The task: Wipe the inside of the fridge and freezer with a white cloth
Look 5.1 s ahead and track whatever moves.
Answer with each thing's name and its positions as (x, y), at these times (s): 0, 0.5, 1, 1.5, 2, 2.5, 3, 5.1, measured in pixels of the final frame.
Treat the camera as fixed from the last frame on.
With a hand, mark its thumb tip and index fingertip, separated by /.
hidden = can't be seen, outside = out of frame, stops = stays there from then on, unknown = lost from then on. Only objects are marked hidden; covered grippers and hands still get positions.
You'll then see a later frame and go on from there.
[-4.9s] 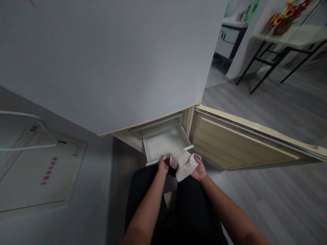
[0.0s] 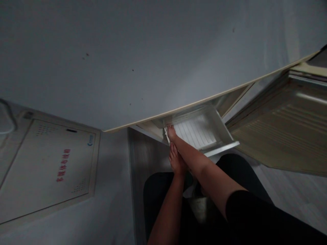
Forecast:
white cloth: (167, 133) (174, 142) (183, 152) (192, 163) (215, 139) (211, 118) (212, 131) (201, 155)
left hand: (181, 153)/(173, 144) (183, 156)/(175, 146) (182, 158)/(174, 148) (185, 154)/(181, 146) (192, 155)/(185, 148) (192, 156)/(186, 148) (192, 155)/(185, 148) (186, 152)/(185, 148)

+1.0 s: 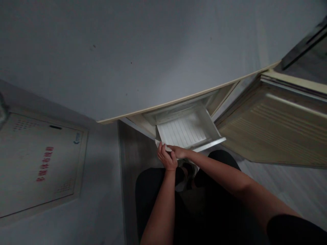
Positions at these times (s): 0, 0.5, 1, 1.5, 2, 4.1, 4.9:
white cloth: (175, 148) (184, 158) (204, 135) (201, 117) (202, 128) (192, 150) (186, 129)
white plastic freezer drawer: (187, 131) (188, 131) (185, 131) (184, 132) (184, 131) (188, 129) (182, 123)
left hand: (174, 153)/(166, 144) (177, 149)/(174, 143) (183, 151)/(177, 144) (184, 152)/(178, 145) (184, 151)/(177, 144) (178, 148)/(177, 144) (172, 148)/(167, 143)

